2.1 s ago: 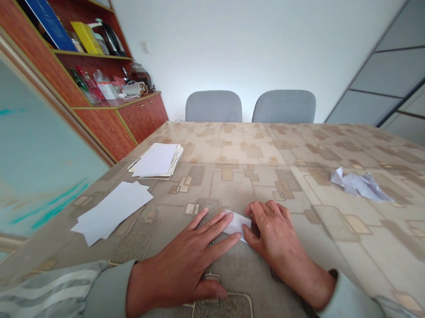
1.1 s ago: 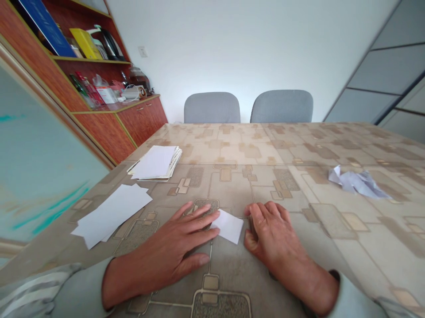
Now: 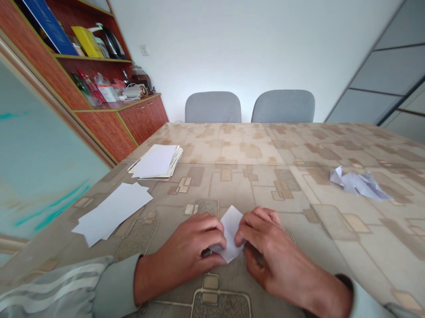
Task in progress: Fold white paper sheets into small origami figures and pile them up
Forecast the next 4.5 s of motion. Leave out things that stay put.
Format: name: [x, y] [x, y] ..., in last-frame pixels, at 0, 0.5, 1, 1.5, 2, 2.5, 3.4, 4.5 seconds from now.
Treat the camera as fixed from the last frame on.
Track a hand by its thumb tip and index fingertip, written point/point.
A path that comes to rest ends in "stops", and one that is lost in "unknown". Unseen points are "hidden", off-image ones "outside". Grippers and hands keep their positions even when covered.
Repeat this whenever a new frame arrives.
small folded white paper: [230, 235] [230, 230] [230, 229] [232, 225] [238, 219] [240, 225] [248, 236] [244, 231]
left hand: [227, 253]/[224, 252] [222, 240]/[215, 243] [223, 238]/[221, 238] [226, 236]/[219, 245] [219, 218]/[223, 217] [234, 232]/[228, 238] [241, 286]/[245, 252] outside/[252, 254]
right hand: [249, 250]/[240, 249] [236, 239]/[240, 244] [233, 237]/[236, 243] [235, 238]/[240, 247] [245, 223]/[252, 239] [243, 233]/[248, 242] [264, 261]/[259, 254] [248, 234]/[252, 229]

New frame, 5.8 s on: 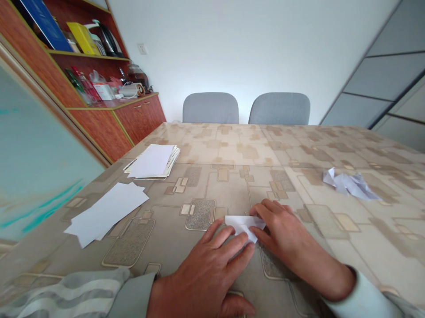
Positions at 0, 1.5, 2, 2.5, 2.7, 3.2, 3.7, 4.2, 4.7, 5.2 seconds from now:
left hand: outside/[258, 249] outside/[254, 248] [252, 280]/[248, 243] [237, 233]/[235, 228] [235, 227]/[238, 228] [237, 228]/[229, 235] [233, 227]/[229, 233] [232, 228]/[224, 230] [239, 238]/[234, 236] [239, 228]/[234, 228]
right hand: [256, 227]/[253, 222] [249, 226]/[252, 234] [261, 225]/[259, 222] [257, 228]/[249, 221] [250, 227]/[248, 227] [242, 227]/[251, 235] [252, 228]/[256, 235] [257, 228]/[264, 231] [243, 234]/[249, 243] [245, 227]/[251, 237]

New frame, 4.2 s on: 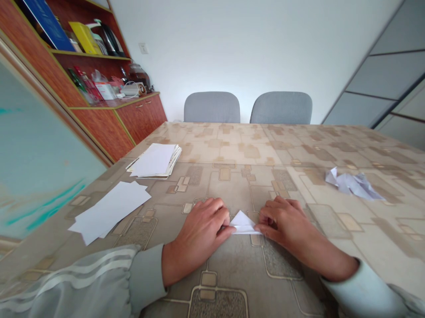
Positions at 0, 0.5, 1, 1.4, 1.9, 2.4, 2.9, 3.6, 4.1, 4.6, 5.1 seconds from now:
small folded white paper: [242, 224] [242, 222] [241, 221] [244, 229] [246, 224] [246, 231] [248, 204] [239, 215] [240, 216] [243, 218] [239, 222]
left hand: [234, 227]/[226, 229] [241, 237]/[236, 235] [241, 227]/[235, 227] [243, 223]/[241, 227] [237, 216]/[241, 222] [244, 226]/[244, 228] [239, 218]/[242, 223] [241, 214]/[242, 221] [241, 221]/[245, 228] [243, 230]/[237, 223] [239, 223]/[243, 203]
right hand: [259, 227]/[265, 230] [245, 233]/[251, 242] [247, 226]/[253, 236] [246, 224]/[250, 232] [258, 212]/[260, 217] [252, 224]/[252, 225] [260, 207]/[257, 213] [244, 220]/[240, 222] [246, 220]/[244, 224] [249, 224]/[240, 214] [244, 223]/[237, 211]

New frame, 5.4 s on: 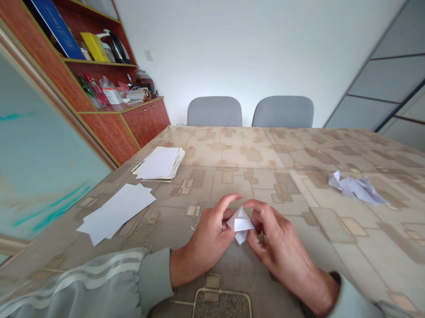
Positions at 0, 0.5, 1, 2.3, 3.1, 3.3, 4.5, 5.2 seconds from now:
small folded white paper: [240, 224] [245, 232] [251, 235] [249, 232] [246, 213] [246, 212] [249, 221] [244, 230]
left hand: [234, 228]/[244, 204] [232, 237]/[238, 230] [230, 237]/[240, 234] [246, 224]/[239, 233] [247, 219]/[237, 223] [246, 217]/[238, 217] [241, 219]/[241, 212] [240, 236]/[235, 246]
right hand: [252, 228]/[242, 212] [258, 234]/[251, 225] [258, 233]/[247, 216] [250, 215]/[254, 231] [249, 216]/[250, 212] [248, 218]/[251, 212] [253, 224]/[255, 217] [258, 231]/[252, 230]

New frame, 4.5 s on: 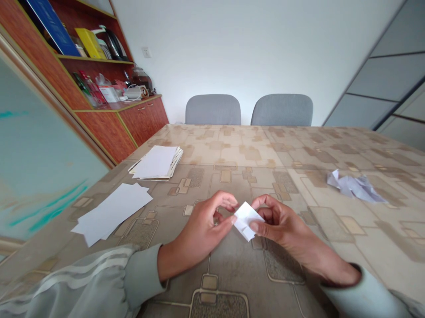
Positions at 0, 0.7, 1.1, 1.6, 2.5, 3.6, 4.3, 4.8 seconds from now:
small folded white paper: [247, 221] [242, 229] [238, 235] [237, 236] [233, 235] [233, 235] [238, 239] [239, 235]
left hand: [239, 218]/[239, 211] [237, 236]/[232, 246] [235, 245]/[231, 246] [230, 236]/[229, 243] [221, 231]/[222, 228] [231, 233]/[231, 227] [234, 234]/[232, 242] [231, 229]/[232, 237]
right hand: [251, 223]/[253, 216] [256, 230]/[250, 230] [246, 242]/[240, 245] [240, 234]/[242, 240] [237, 227]/[237, 223] [235, 231]/[237, 236] [236, 231]/[239, 236] [245, 224]/[238, 215]

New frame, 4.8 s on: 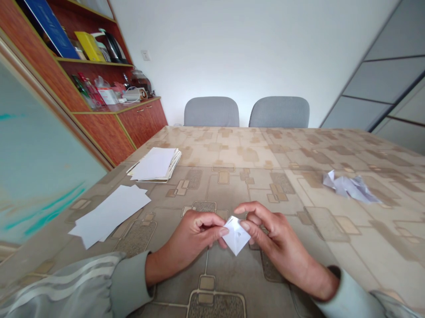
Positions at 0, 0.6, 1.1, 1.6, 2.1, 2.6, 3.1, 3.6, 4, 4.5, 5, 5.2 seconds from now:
small folded white paper: [236, 235] [235, 220] [234, 234] [234, 235] [234, 236] [234, 236] [233, 231] [232, 228] [233, 228] [232, 224] [241, 235] [241, 236]
left hand: [228, 229]/[229, 237] [227, 223]/[224, 221] [235, 241]/[227, 242] [232, 246]/[230, 248] [231, 252]/[233, 249] [229, 246]/[226, 249] [227, 235]/[227, 239] [224, 230]/[220, 233] [234, 237]/[229, 235] [233, 228]/[233, 225] [239, 227]/[240, 234] [237, 227]/[238, 233]
right hand: [242, 225]/[235, 216] [237, 233]/[244, 226] [236, 238]/[243, 242] [242, 247]/[239, 248] [238, 243]/[242, 252] [243, 242]/[241, 247] [241, 231]/[241, 240] [239, 227]/[242, 231] [237, 235]/[237, 232] [238, 224]/[237, 230] [243, 229]/[251, 242] [245, 229]/[250, 247]

